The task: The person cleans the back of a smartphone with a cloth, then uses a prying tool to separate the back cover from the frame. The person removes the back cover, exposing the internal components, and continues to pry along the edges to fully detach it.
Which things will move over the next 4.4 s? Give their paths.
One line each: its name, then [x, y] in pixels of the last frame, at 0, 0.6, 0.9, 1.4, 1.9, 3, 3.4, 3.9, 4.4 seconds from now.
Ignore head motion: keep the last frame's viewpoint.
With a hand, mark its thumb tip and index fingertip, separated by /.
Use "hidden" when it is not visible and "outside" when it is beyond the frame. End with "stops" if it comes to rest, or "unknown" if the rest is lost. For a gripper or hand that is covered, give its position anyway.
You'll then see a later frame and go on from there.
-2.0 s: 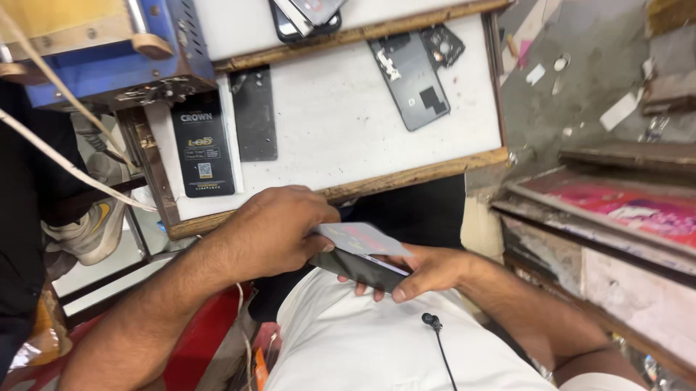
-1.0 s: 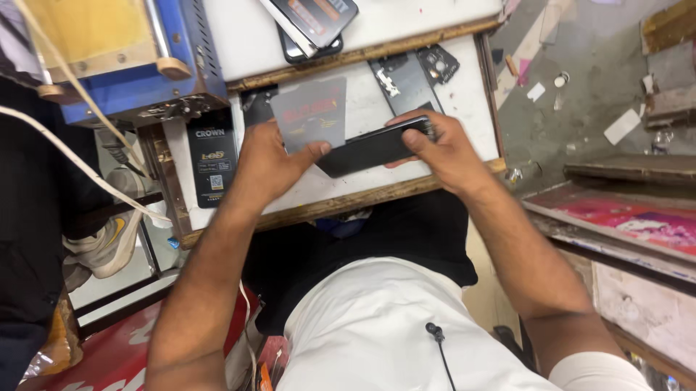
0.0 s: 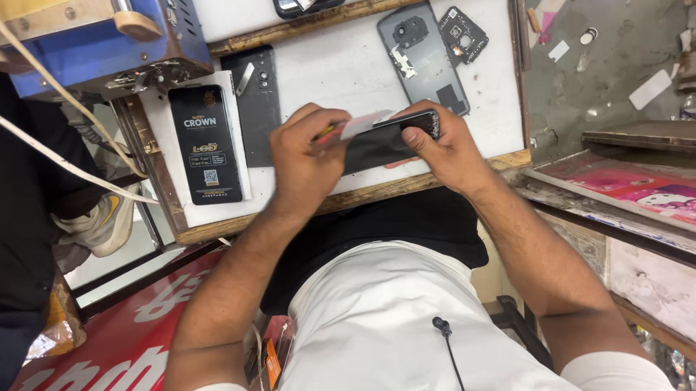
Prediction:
smartphone body with exposed internals: [381, 139] [383, 143] [394, 132] [397, 149] [396, 148] [403, 143] [413, 143] [410, 141] [416, 138]
black phone display panel with copper backing: [381, 146] [383, 150] [390, 138] [396, 154] [396, 153] [402, 149] [410, 150] [406, 148] [413, 144]
thin plastic card with red and yellow print: [353, 126] [365, 124] [343, 85] [295, 116] hidden hidden hidden hidden hidden
left hand: [349, 130]/[349, 119] [361, 129]/[361, 117] [398, 165]/[386, 93] [373, 145]/[380, 134] [380, 129]/[386, 133] [403, 117]/[405, 119] [405, 126]/[408, 120] [401, 121]/[409, 118] [424, 105]/[427, 109]
right hand: [411, 129]/[399, 125] [410, 135]/[396, 127] [409, 141]/[401, 138] [416, 142]/[403, 133] [419, 139]/[406, 134] [420, 137]/[407, 130] [415, 137]/[412, 131] [418, 138]/[407, 131] [432, 130]/[417, 122]

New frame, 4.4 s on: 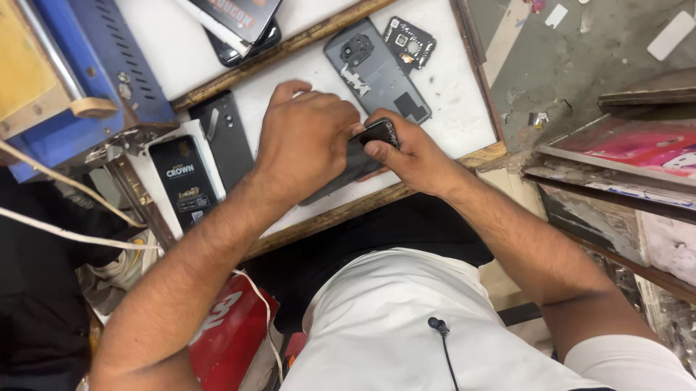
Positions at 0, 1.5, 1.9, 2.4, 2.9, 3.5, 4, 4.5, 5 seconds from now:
smartphone body with exposed internals: [357, 155] [342, 182] [341, 176] [334, 158] [279, 167] [293, 147] [317, 172] [314, 176] [307, 178]
black phone display panel with copper backing: [356, 162] [340, 188] [339, 183] [335, 165] [281, 174] [314, 161] [329, 188] [335, 194] [327, 202]
thin plastic card with red and yellow print: hidden hidden hidden [280, 160] [224, 190] [235, 192] [242, 193] [323, 211] [327, 230]
left hand: [349, 127]/[354, 129] [358, 142]/[363, 130] [350, 134]/[356, 130] [267, 175]/[262, 157] [225, 197]/[212, 191] [290, 187]/[282, 174] [212, 210]/[201, 203] [277, 222]/[258, 213] [271, 228]/[272, 221]
right hand: [367, 146]/[359, 139] [363, 162]/[354, 139] [364, 159]/[355, 136] [384, 133]/[365, 137] [353, 144]/[334, 127] [312, 164]/[325, 147] [350, 178]/[359, 169] [344, 200]/[358, 175] [336, 213]/[351, 183]

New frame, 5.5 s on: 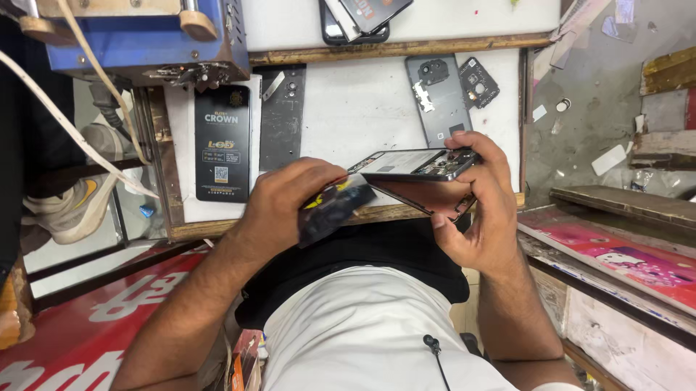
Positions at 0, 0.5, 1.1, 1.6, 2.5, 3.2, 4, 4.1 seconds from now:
smartphone body with exposed internals: [413, 164] [400, 174] [348, 203] [378, 217] [391, 204] [398, 203] [394, 210] [391, 211]
black phone display panel with copper backing: [424, 195] [413, 211] [358, 207] [394, 227] [413, 216] [410, 205] [426, 192] [429, 193]
thin plastic card with red and yellow print: [335, 206] [355, 111] [378, 96] stops
left hand: [344, 199]/[342, 171] [336, 153]/[316, 99] [362, 200]/[332, 142] [397, 227]/[376, 139] [413, 233]/[386, 143] [412, 235]/[389, 147] [406, 237]/[379, 146] [404, 232]/[374, 142]
right hand: [432, 208]/[450, 179] [417, 229]/[425, 190] [361, 297]/[355, 296] [396, 209]/[388, 138] [429, 189]/[408, 144] [419, 187]/[417, 155] [443, 169]/[443, 135] [443, 164]/[441, 131]

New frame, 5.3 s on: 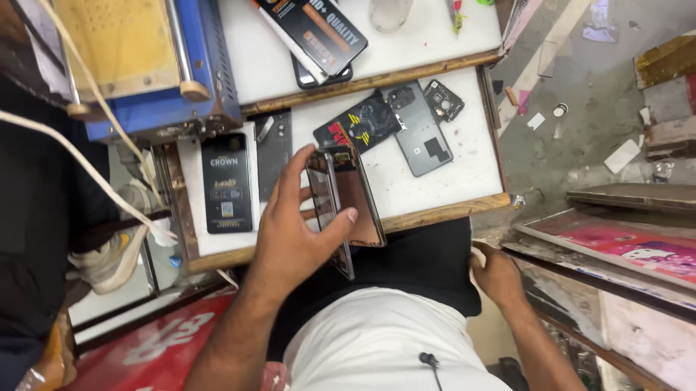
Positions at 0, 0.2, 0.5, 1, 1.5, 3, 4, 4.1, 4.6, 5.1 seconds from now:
smartphone body with exposed internals: [328, 212] [346, 218] [396, 224] [397, 246] [395, 243] [390, 249] [359, 209] [358, 211] [346, 232] [359, 213]
black phone display panel with copper backing: [357, 199] [373, 205] [413, 223] [416, 223] [418, 223] hidden [399, 220] [398, 220] [406, 230] [398, 221]
left hand: [350, 215]/[308, 146] [369, 226]/[328, 154] [417, 258]/[376, 179] [368, 211]/[363, 195] [375, 204]/[368, 200] [369, 207]/[364, 193] [362, 223]/[363, 178] [358, 221]/[362, 177] [342, 229]/[362, 205] [374, 238]/[366, 181]
right hand: [471, 253]/[469, 244] [449, 247]/[443, 215] [434, 200]/[391, 165] [448, 201]/[400, 186] [440, 225]/[395, 194] [437, 197]/[390, 187] [413, 189]/[389, 167] [413, 188]/[389, 168] [424, 186]/[389, 178] [406, 201]/[392, 176]

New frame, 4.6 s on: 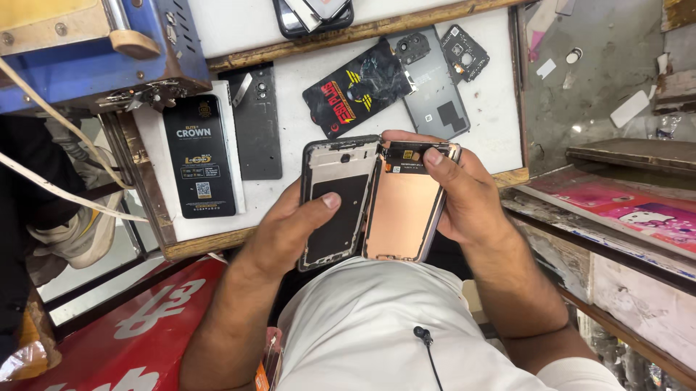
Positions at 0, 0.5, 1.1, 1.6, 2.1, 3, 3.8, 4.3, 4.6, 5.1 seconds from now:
smartphone body with exposed internals: [337, 203] [352, 184] [356, 190] [355, 196] [342, 210] [367, 155] [369, 153] stops
black phone display panel with copper backing: [407, 202] [398, 193] [403, 200] [401, 200] [411, 215] [420, 181] stops
small metal blade: [241, 90] [241, 90] [241, 90] [241, 90] [241, 90] [241, 90] [241, 90] [242, 79] [271, 125] hidden
left hand: [332, 201]/[355, 172] [370, 212]/[360, 144] [365, 204]/[373, 149] [360, 213]/[365, 158] [352, 206]/[366, 175] [175, 131]/[167, 114] [164, 97]/[147, 85] [251, 99]/[242, 92] [294, 150]/[273, 136] [282, 152]/[277, 133]
right hand: [431, 152]/[388, 139] [409, 170]/[392, 137] [407, 168]/[390, 152] [403, 176]/[391, 158] [413, 176]/[391, 169] [438, 144]/[433, 113] [437, 149]/[429, 121] [439, 156]/[432, 128] [442, 159]/[431, 134] [444, 158]/[428, 133]

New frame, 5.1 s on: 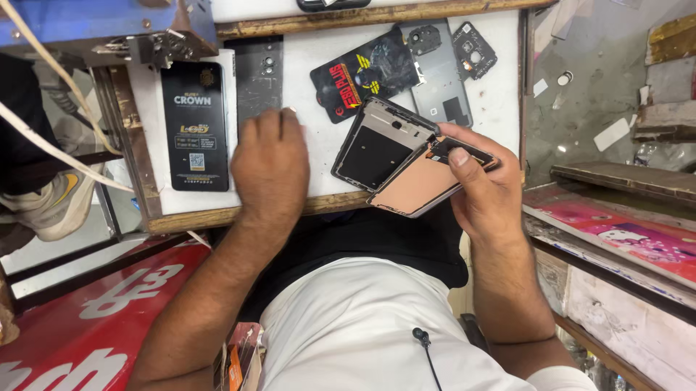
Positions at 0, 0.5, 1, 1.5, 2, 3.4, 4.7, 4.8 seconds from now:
smartphone body with exposed internals: [383, 147] [380, 146] [393, 138] [382, 131] [385, 126] [375, 147] [362, 159] [355, 166]
black phone display panel with copper backing: [427, 179] [425, 180] [433, 183] [438, 179] [438, 177] [456, 184] [384, 97] [357, 95]
left hand: [287, 133]/[284, 113] [284, 130]/[283, 125] [386, 160]/[385, 137] [407, 163]/[408, 132] [417, 160]/[412, 130] [408, 168]/[407, 161] [329, 159]/[325, 157] [321, 156]/[319, 156]
right hand: [457, 154]/[440, 129] [454, 156]/[445, 130] [460, 159]/[445, 132] [460, 154]/[449, 126] [456, 154]/[449, 126] [446, 176]/[446, 145] [323, 92]/[270, 50] [319, 75]/outside

